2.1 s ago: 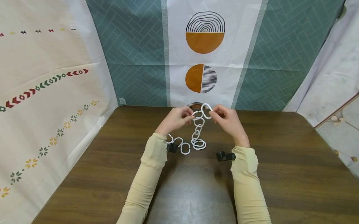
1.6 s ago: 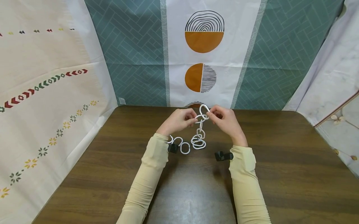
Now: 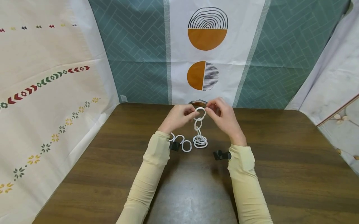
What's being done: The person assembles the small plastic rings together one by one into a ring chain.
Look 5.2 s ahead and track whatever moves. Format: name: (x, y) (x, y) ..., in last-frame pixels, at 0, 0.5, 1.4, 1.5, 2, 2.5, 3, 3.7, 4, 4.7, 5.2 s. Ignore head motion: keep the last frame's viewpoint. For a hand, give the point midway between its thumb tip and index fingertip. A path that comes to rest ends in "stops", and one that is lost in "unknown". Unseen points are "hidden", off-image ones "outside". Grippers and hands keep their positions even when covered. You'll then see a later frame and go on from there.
white plastic ring chain: (200, 134) (196, 124) (195, 123) (197, 129) (198, 130) (200, 130) (199, 130) (200, 130) (200, 130) (203, 134) (201, 134)
white plastic ring: (200, 114) (195, 106) (194, 105) (194, 105) (194, 106) (198, 108) (199, 107) (201, 109) (201, 109) hidden hidden
white plastic ring: (187, 146) (187, 146) (189, 148) (192, 140) (211, 117) (215, 106) (208, 105) (204, 106) (205, 107) (207, 115) (203, 118)
left hand: (195, 115) (192, 109) (190, 108) (190, 108) (191, 108) (194, 110) (195, 108) (196, 110) (196, 111) (199, 115) (199, 117)
right hand: (205, 110) (189, 148) (191, 143) (195, 136) (217, 119) (219, 111) (211, 110) (207, 111) (209, 110) (208, 111) (203, 113)

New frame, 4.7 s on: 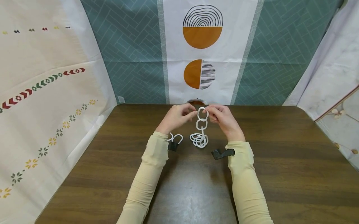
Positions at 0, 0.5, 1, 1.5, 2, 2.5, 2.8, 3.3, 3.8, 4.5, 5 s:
white plastic ring chain: (200, 133) (198, 133) (196, 129) (191, 122) (194, 126) (195, 127) (195, 126) (191, 119) (195, 129) stops
white plastic ring: (203, 114) (200, 117) (193, 110) (190, 107) (190, 109) (190, 110) (191, 111) (190, 111) (191, 112) (193, 114) (194, 116)
white plastic ring: (177, 139) (177, 139) (177, 139) (177, 139) (177, 139) (178, 143) (179, 144) (184, 139) (201, 121) (203, 118) (204, 113)
left hand: (195, 114) (196, 116) (188, 110) (185, 109) (185, 110) (186, 111) (186, 111) (185, 112) (186, 113) (189, 114) (190, 115)
right hand: (204, 110) (200, 112) (199, 107) (180, 140) (172, 139) (174, 143) (177, 145) (181, 139) (199, 117) (202, 113) (205, 108)

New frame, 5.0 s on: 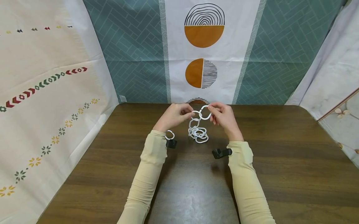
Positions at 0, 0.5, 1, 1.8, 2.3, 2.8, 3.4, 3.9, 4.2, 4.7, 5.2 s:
white plastic ring chain: (197, 130) (199, 130) (197, 130) (196, 129) (193, 123) (197, 127) (197, 127) (192, 119) (198, 132) stops
white plastic ring: (205, 113) (203, 110) (198, 112) (193, 110) (194, 110) (195, 110) (194, 111) (194, 112) (194, 111) (194, 116) (194, 117)
white plastic ring: (169, 134) (169, 134) (169, 134) (169, 134) (169, 134) (170, 136) (182, 148) (186, 142) (191, 131) (204, 113) (202, 112)
left hand: (192, 115) (191, 114) (189, 112) (186, 111) (187, 110) (187, 110) (187, 112) (187, 112) (188, 113) (190, 116) (192, 117)
right hand: (207, 107) (207, 108) (201, 114) (198, 120) (174, 140) (172, 145) (185, 152) (184, 138) (192, 127) (204, 110) (204, 112)

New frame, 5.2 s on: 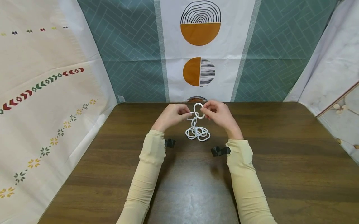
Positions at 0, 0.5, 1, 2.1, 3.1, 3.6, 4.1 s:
white plastic ring chain: (197, 129) (197, 129) (197, 129) (195, 128) (189, 132) (190, 127) (198, 126)
white plastic ring: (199, 111) (199, 111) (196, 113) (191, 109) (152, 98) (148, 103) (151, 117)
left hand: (189, 115) (189, 116) (191, 116) (187, 107) (151, 92) (147, 99) (147, 116)
right hand: (201, 110) (201, 111) (198, 114) (201, 124) (222, 131) (235, 127) (247, 125)

